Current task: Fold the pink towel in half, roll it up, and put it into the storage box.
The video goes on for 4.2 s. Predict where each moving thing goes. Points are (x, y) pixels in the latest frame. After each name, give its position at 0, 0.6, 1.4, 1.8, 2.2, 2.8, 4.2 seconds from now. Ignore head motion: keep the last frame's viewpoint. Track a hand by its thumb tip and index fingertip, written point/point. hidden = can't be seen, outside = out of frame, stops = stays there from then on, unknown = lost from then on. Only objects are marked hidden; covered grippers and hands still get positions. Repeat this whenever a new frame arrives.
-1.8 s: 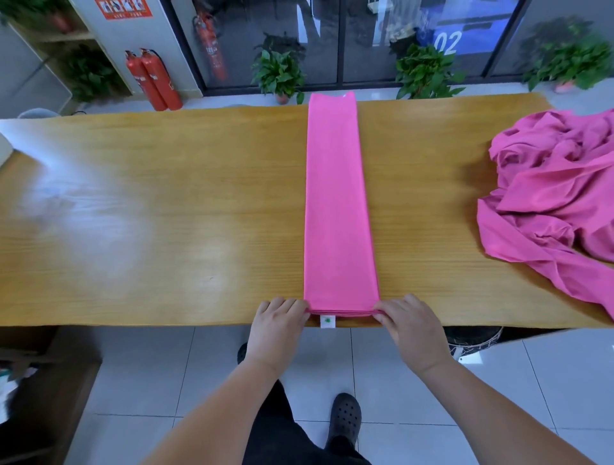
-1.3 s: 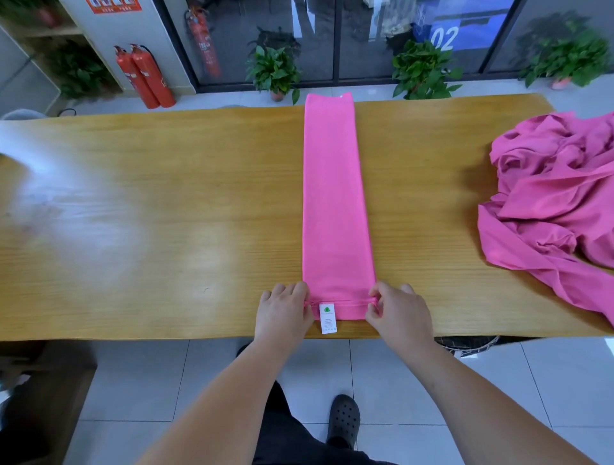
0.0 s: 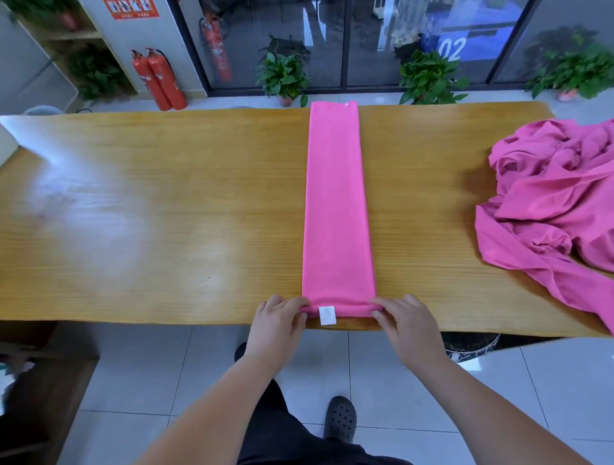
left hand: (300, 315)/(308, 305) (305, 295)/(298, 295) (305, 299)/(306, 288) (306, 300)/(302, 295) (312, 324)/(315, 302) (306, 294)/(305, 289) (308, 286)/(311, 280)
right hand: (376, 313)/(372, 302) (372, 304)/(377, 296) (374, 298)/(370, 287) (371, 308)/(380, 298) (376, 325)/(368, 302) (373, 291)/(372, 285) (373, 289)/(370, 283)

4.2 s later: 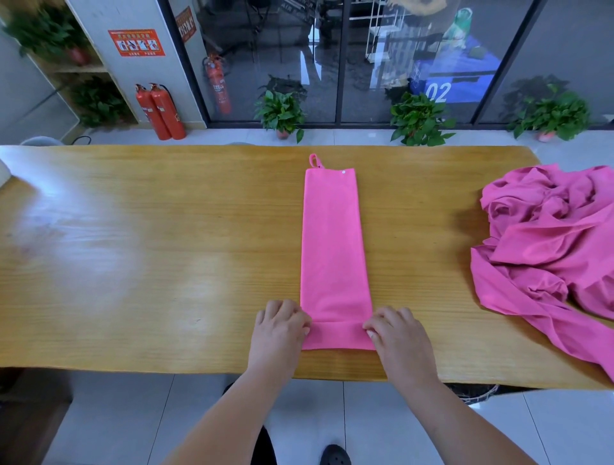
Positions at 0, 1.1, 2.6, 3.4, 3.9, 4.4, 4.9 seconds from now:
pink towel: (334, 261) (337, 265) (334, 266) (337, 284) (335, 277) (335, 280) (337, 286)
left hand: (303, 331)/(307, 325) (294, 341)/(309, 326) (311, 339)/(305, 311) (308, 327)/(300, 318) (305, 321)/(304, 314) (310, 323)/(306, 299) (309, 304)/(308, 300)
right hand: (372, 335)/(368, 329) (375, 331)/(369, 326) (367, 328)/(368, 312) (366, 334)/(371, 321) (368, 317)/(371, 314) (360, 325)/(363, 302) (361, 312)/(367, 304)

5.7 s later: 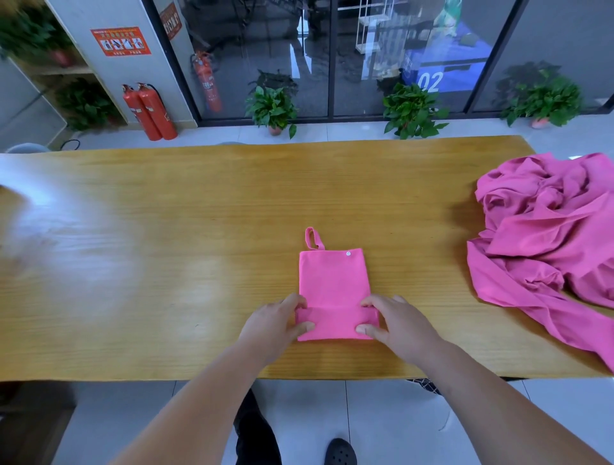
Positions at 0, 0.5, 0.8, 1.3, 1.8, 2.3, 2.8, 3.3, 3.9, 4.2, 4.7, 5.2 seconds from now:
pink towel: (335, 297) (335, 298) (336, 297) (337, 304) (332, 290) (331, 280) (327, 293) (270, 292) (163, 295) (110, 294) (71, 299) (72, 311)
left hand: (312, 322)/(303, 309) (310, 309)/(305, 311) (316, 315)/(307, 293) (314, 304)/(311, 303) (311, 288)/(307, 273) (310, 266)/(287, 270) (330, 276)/(303, 282) (281, 270)/(255, 266) (151, 273)/(166, 267) (91, 271)/(115, 267) (47, 280)/(75, 271) (60, 307)/(80, 272)
right hand: (359, 327)/(363, 305) (359, 321)/(363, 312) (358, 317)/(360, 292) (361, 310)/(360, 309) (353, 293)/(351, 268) (342, 285)/(350, 264) (319, 306)/(342, 310) (272, 310)/(292, 311) (217, 274)/(215, 268) (182, 268)/(176, 258) (130, 272)/(143, 272) (124, 241)/(126, 226)

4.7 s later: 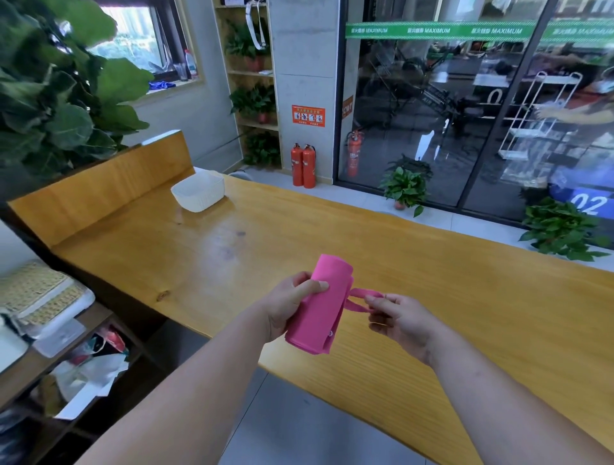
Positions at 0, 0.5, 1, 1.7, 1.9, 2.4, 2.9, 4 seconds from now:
pink towel: (320, 304) (321, 312) (326, 302) (317, 313) (324, 316) (314, 313) (280, 296) (190, 262)
left hand: (328, 287)/(324, 285) (329, 309)/(331, 287) (335, 315)/(333, 289) (336, 317)/(318, 290) (340, 339)/(327, 297) (295, 335)/(308, 270) (286, 313)/(245, 261) (181, 252)/(180, 255)
right hand: (365, 301)/(363, 303) (372, 278)/(369, 267) (362, 274)/(342, 265) (333, 308)/(316, 305) (346, 299)/(329, 293) (323, 282)/(316, 275) (315, 302)/(302, 291) (188, 265)/(195, 251)

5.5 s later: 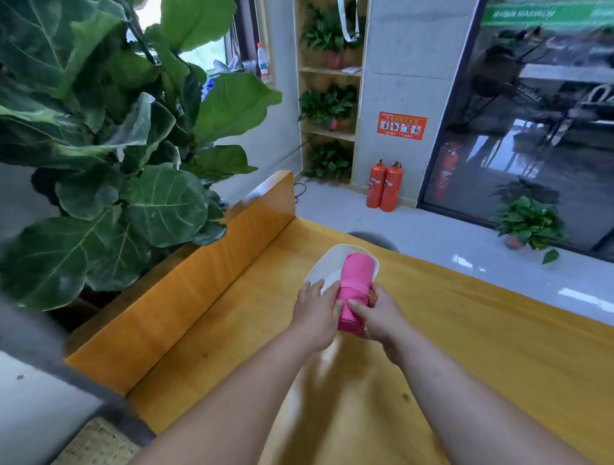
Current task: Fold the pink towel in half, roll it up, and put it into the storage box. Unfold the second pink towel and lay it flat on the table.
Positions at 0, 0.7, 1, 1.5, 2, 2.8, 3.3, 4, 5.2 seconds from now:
pink towel: (354, 291) (340, 278) (345, 277) (340, 294) (340, 292) (332, 278) stops
left hand: (337, 297)/(335, 279) (327, 260)/(331, 251) (316, 281)/(330, 264) (319, 296)/(328, 270) (320, 294)/(332, 265) (472, 406)/(479, 349) outside unknown
right hand: (349, 304)/(354, 287) (337, 265)/(353, 266) (342, 270)/(352, 265) (333, 297)/(345, 270) (336, 297)/(340, 271) (494, 412)/(517, 363) outside unknown

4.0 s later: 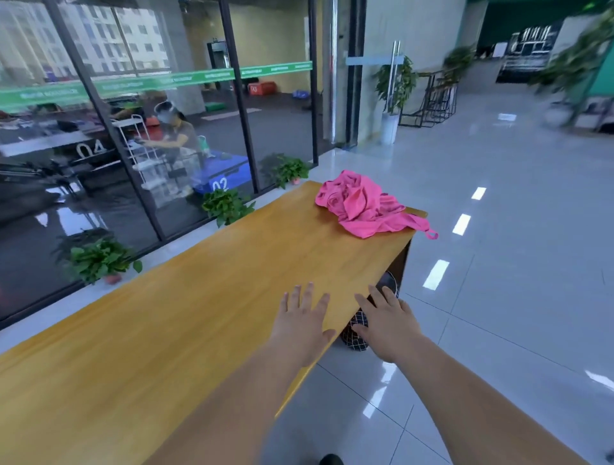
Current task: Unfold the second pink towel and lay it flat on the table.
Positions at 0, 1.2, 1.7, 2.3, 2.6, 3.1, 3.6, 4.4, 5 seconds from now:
pink towel: (363, 221) (363, 221) (363, 221) (364, 219) (369, 213) (374, 201) (359, 225) (296, 233) (262, 282)
crumpled pink towel: (363, 195) (363, 195) (363, 195) (363, 195) (363, 187) (386, 205) (361, 205) stops
left hand: (333, 326)/(325, 288) (366, 229)/(361, 212) (367, 203)/(362, 190) (359, 194)/(352, 174) (360, 186)/(358, 161) (357, 169)/(355, 165) (354, 198)/(351, 193) (277, 221)/(277, 212) (266, 278)/(250, 259)
right hand: (354, 320)/(358, 289) (383, 227)/(383, 211) (380, 202)/(378, 187) (377, 196)/(367, 185) (370, 173)/(365, 174) (366, 154)/(363, 149) (380, 218)/(366, 202) (302, 200)/(292, 202) (303, 262)/(278, 257)

